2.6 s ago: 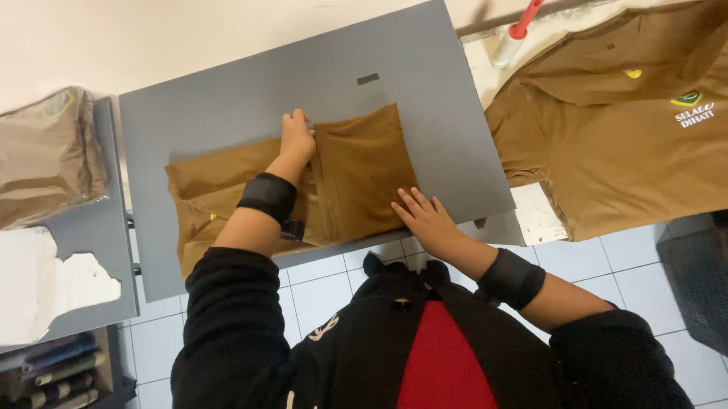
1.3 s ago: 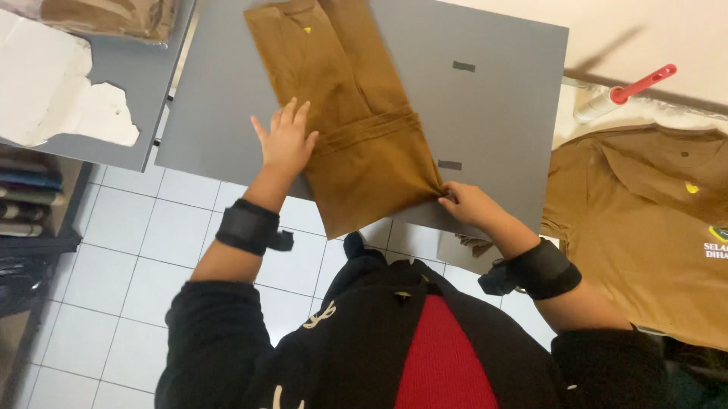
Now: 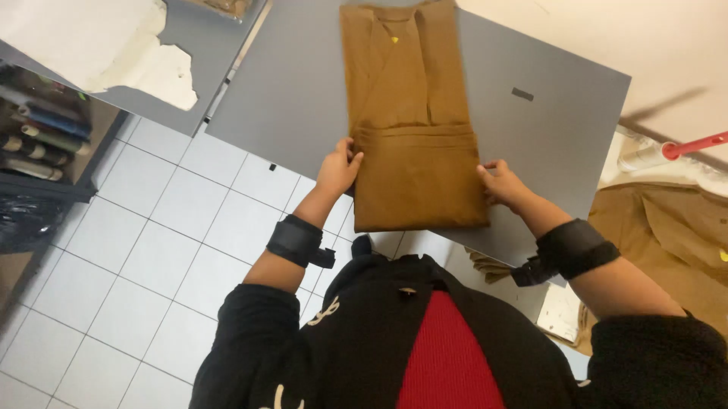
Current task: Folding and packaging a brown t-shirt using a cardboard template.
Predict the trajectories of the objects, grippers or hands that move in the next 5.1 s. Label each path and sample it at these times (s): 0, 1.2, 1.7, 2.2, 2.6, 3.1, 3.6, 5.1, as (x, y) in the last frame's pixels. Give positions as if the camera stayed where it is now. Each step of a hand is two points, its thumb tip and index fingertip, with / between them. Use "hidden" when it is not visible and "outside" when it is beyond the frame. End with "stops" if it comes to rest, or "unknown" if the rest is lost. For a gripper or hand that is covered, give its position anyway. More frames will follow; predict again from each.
brown t-shirt: (412, 119) (411, 160) (429, 185) (435, 164) (434, 135) (429, 134) (426, 124) (437, 159)
left hand: (361, 155)/(350, 140) (354, 248)/(378, 237) (369, 265)/(380, 257) (387, 143)/(380, 133) (379, 131)/(370, 115) (375, 124)/(368, 105) (397, 182)/(401, 144) (385, 203)/(390, 202)
right hand: (478, 170)/(487, 168) (478, 255)/(464, 243) (529, 246)/(515, 245) (479, 137)/(487, 130) (486, 91)/(489, 80) (473, 100)/(491, 95) (410, 213)/(400, 161) (406, 211)/(413, 180)

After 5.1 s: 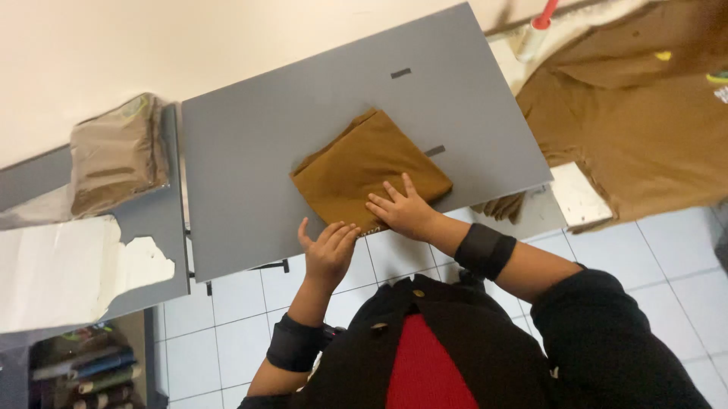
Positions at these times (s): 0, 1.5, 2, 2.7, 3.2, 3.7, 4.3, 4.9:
brown t-shirt: (370, 170) (361, 148) (372, 155) (371, 159) (370, 141) (357, 132) (349, 136) (357, 156)
left hand: (355, 233)/(357, 229) (337, 200)/(325, 198) (328, 195)/(325, 198) (337, 203)/(324, 203) (329, 175)/(331, 173) (322, 170)/(324, 170) (324, 194)/(309, 204) (327, 201)/(314, 210)
right hand: (382, 224)/(367, 198) (438, 161)/(443, 157) (438, 180)/(439, 177) (431, 172)/(443, 167) (428, 158)/(441, 148) (418, 148)/(434, 144) (413, 151)/(421, 144) (396, 118)/(406, 117)

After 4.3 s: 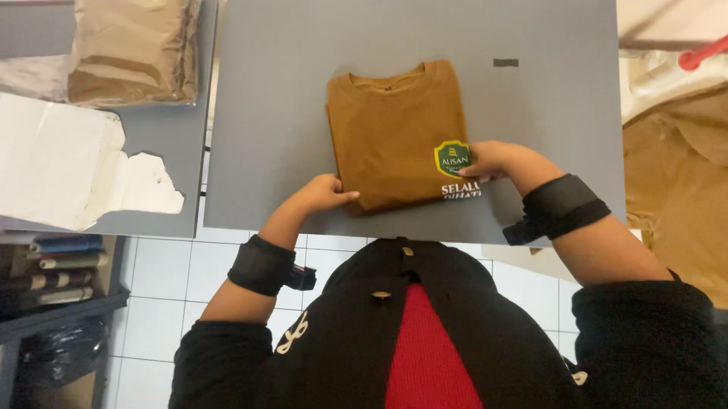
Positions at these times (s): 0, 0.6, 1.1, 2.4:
brown t-shirt: (400, 139) (402, 162) (395, 159) (402, 156)
left hand: (355, 193)/(336, 196) (358, 203)/(341, 207) (354, 221)/(341, 218) (367, 239)/(383, 182)
right hand: (461, 175)/(472, 169) (454, 132)/(463, 132) (455, 206)/(463, 166) (436, 249)/(443, 208)

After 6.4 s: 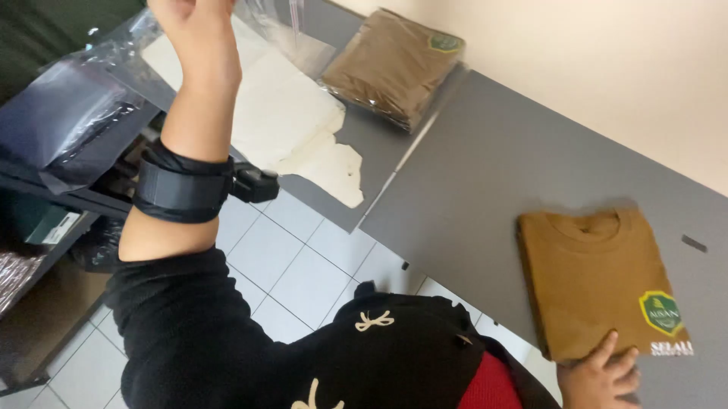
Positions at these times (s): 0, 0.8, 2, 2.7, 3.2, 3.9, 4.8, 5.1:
brown t-shirt: (603, 284) (603, 284) (679, 328) (691, 402) outside outside (667, 355) (652, 357)
clear plastic bag: hidden (406, 138) (477, 157) (519, 183) stops
right hand: (566, 343)/(615, 342) (555, 321)/(560, 293) (522, 345)/(557, 318) outside/(608, 389) outside/(621, 396) outside (658, 362)/(664, 374) (648, 370)/(642, 340)

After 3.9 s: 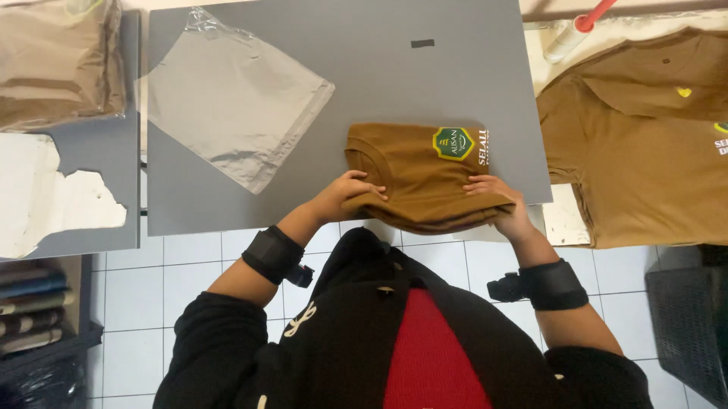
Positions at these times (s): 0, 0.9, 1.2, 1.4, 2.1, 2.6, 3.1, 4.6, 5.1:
brown t-shirt: (423, 178) (419, 140) (413, 149) (414, 153) (406, 187) (414, 181) (463, 175) (337, 198) (365, 188)
clear plastic bag: (235, 100) (235, 100) (235, 100) (235, 100) (235, 100) (235, 100) (252, 106) (249, 116) (218, 127)
left hand: (369, 209)/(380, 197) (390, 128)/(369, 116) (388, 130)/(358, 106) (390, 133)/(355, 111) (392, 151)/(381, 133) (341, 155)/(324, 121) (286, 171)/(285, 168) (292, 150)/(288, 146) (255, 164)/(261, 146)
right hand: (475, 212)/(467, 198) (478, 142)/(493, 146) (470, 154)/(453, 136) (463, 151)/(453, 145) (421, 180)/(428, 161) (442, 181)/(436, 154) (494, 171)/(497, 147) (370, 187)/(364, 158) (398, 180)/(395, 147)

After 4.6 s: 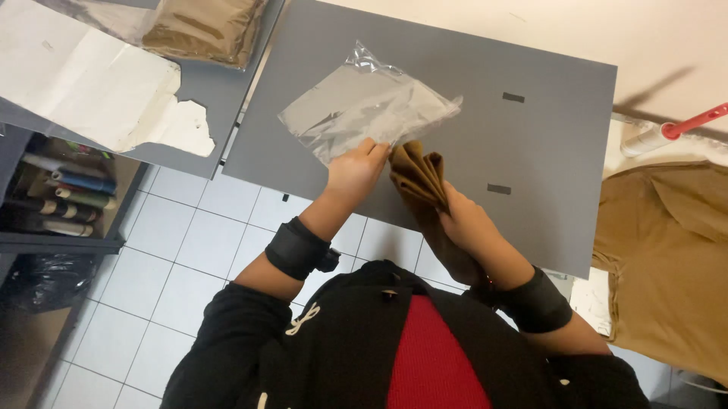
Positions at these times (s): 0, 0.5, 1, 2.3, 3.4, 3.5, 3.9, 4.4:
brown t-shirt: (436, 210) (466, 213) (469, 216) (425, 244) (457, 236) (456, 233) (457, 211) (452, 176)
clear plastic bag: (366, 111) (330, 111) (307, 108) (417, 132) (414, 118) (421, 121) (425, 124) (411, 98)
left hand: (387, 152)/(384, 148) (346, 154)/(358, 139) (311, 150)/(309, 132) (416, 149)/(444, 131) (414, 166)/(437, 146) (428, 170)/(444, 152) (441, 180)/(471, 163) (437, 180)/(463, 162)
right hand: (441, 211)/(444, 182) (474, 213)/(482, 182) (481, 215)/(488, 186) (438, 244)/(415, 222) (471, 243)/(471, 216) (468, 239)/(468, 213) (468, 201)/(489, 176) (463, 169)/(469, 133)

